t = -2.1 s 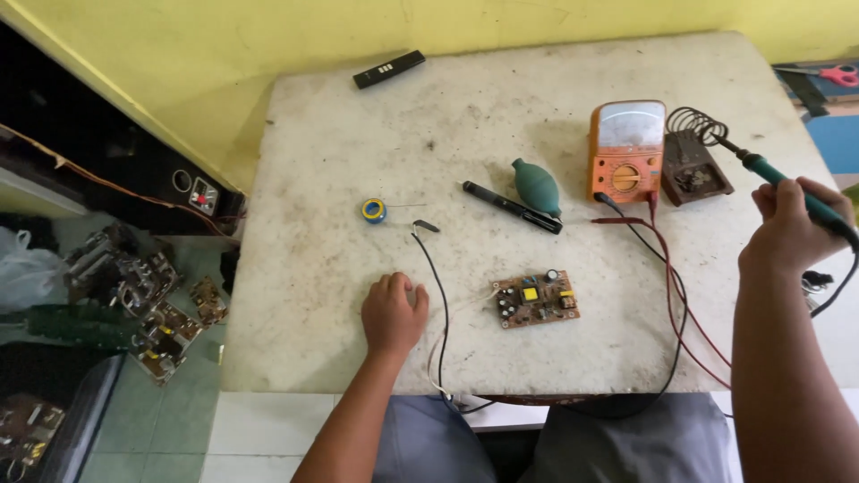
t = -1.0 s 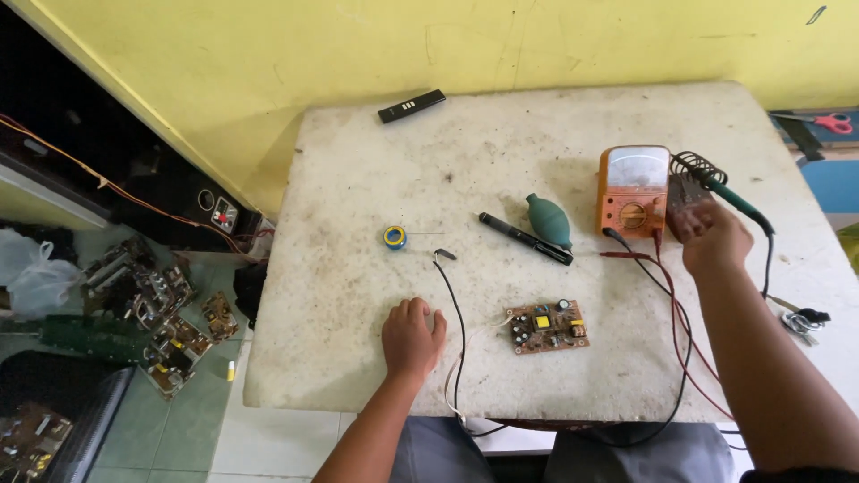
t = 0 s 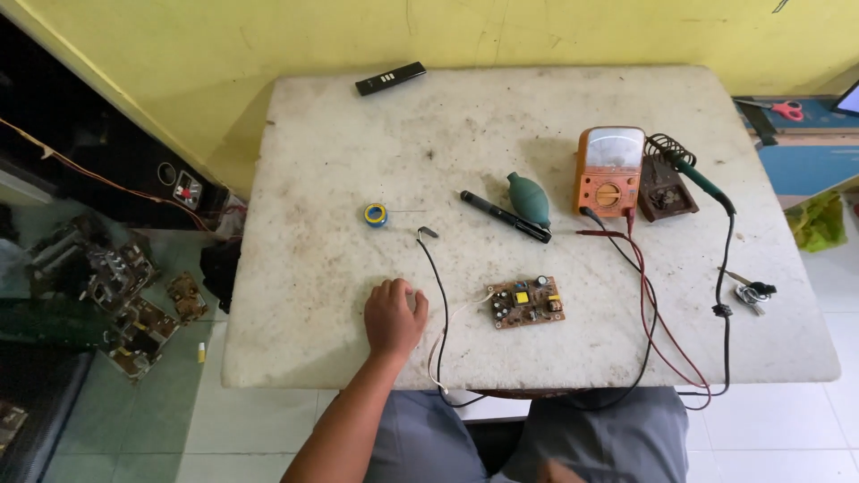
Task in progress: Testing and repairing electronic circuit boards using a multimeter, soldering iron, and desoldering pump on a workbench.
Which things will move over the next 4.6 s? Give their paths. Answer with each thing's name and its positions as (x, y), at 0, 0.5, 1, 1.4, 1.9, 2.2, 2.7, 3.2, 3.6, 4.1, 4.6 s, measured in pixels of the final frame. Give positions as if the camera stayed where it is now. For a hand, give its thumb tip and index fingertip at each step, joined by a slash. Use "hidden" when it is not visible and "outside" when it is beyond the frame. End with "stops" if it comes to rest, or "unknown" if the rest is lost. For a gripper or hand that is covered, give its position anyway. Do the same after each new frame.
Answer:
red multimeter probe: (597, 232) (597, 232) (597, 232) (601, 232) (629, 246) (621, 278) (596, 283) (586, 281) stops
black multimeter probe: (428, 232) (428, 232) (428, 232) (432, 232) (451, 248) (500, 291) (513, 304) (517, 303) (529, 299) stops
left hand: (418, 295)/(409, 296) (417, 296)/(409, 298) (421, 294)/(412, 294) (447, 235)/(420, 213) (455, 238)/(460, 242) (515, 295)/(507, 289) (531, 304)/(525, 299) (532, 303)/(531, 298) (537, 302)/(539, 297) stops
right hand: outside outside/(480, 482) (586, 319)/(584, 285) (597, 236)/(623, 226) (633, 246)/(633, 242) (627, 276)/(628, 273) (595, 277)/(594, 278) (582, 278)/(581, 279) stops

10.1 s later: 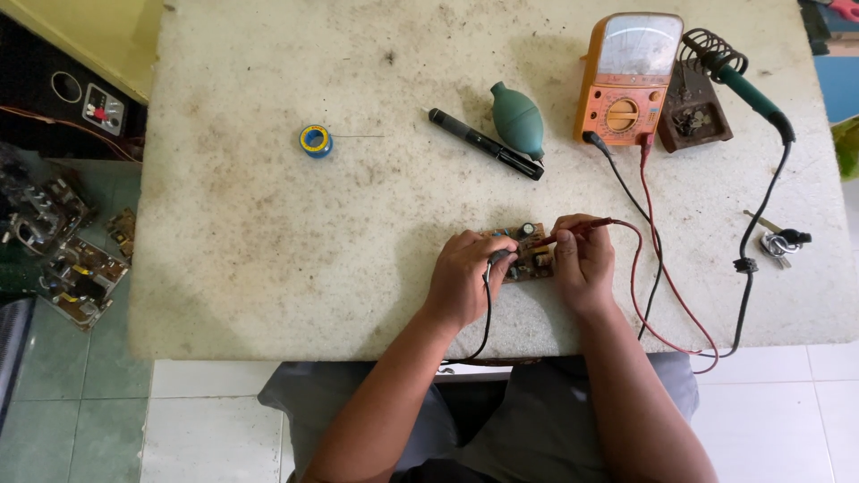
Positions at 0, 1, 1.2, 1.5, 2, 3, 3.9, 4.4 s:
red multimeter probe: (570, 232) (590, 226) stops
black multimeter probe: (499, 255) (457, 242) (444, 231) (447, 229) (455, 230) (453, 232) (470, 268) (469, 270)
left hand: (513, 254)/(516, 245) (482, 236)/(482, 232) (463, 231)/(459, 225) (466, 230)/(466, 227) (472, 230)/(469, 227) (471, 232)/(468, 230) (493, 269)/(492, 271) (486, 270)/(486, 278)
right hand: (566, 228)/(564, 225) (588, 222)/(586, 222) stops

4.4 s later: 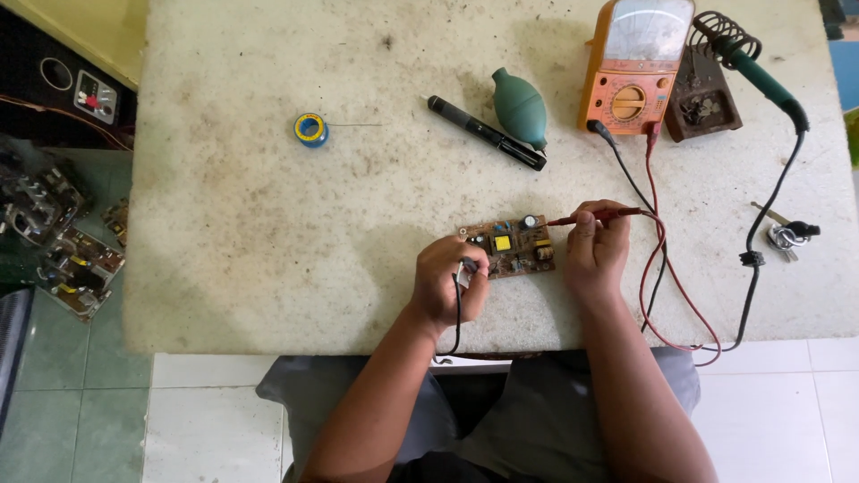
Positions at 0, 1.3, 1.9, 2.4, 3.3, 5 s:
black multimeter probe: (468, 264) (472, 269) (471, 264) (472, 274) (477, 280) (428, 259)
left hand: (485, 264)/(485, 272) (484, 265)/(488, 275) (484, 261)/(489, 270) (486, 266)/(492, 275) (488, 267)/(493, 278) (457, 260)/(459, 270)

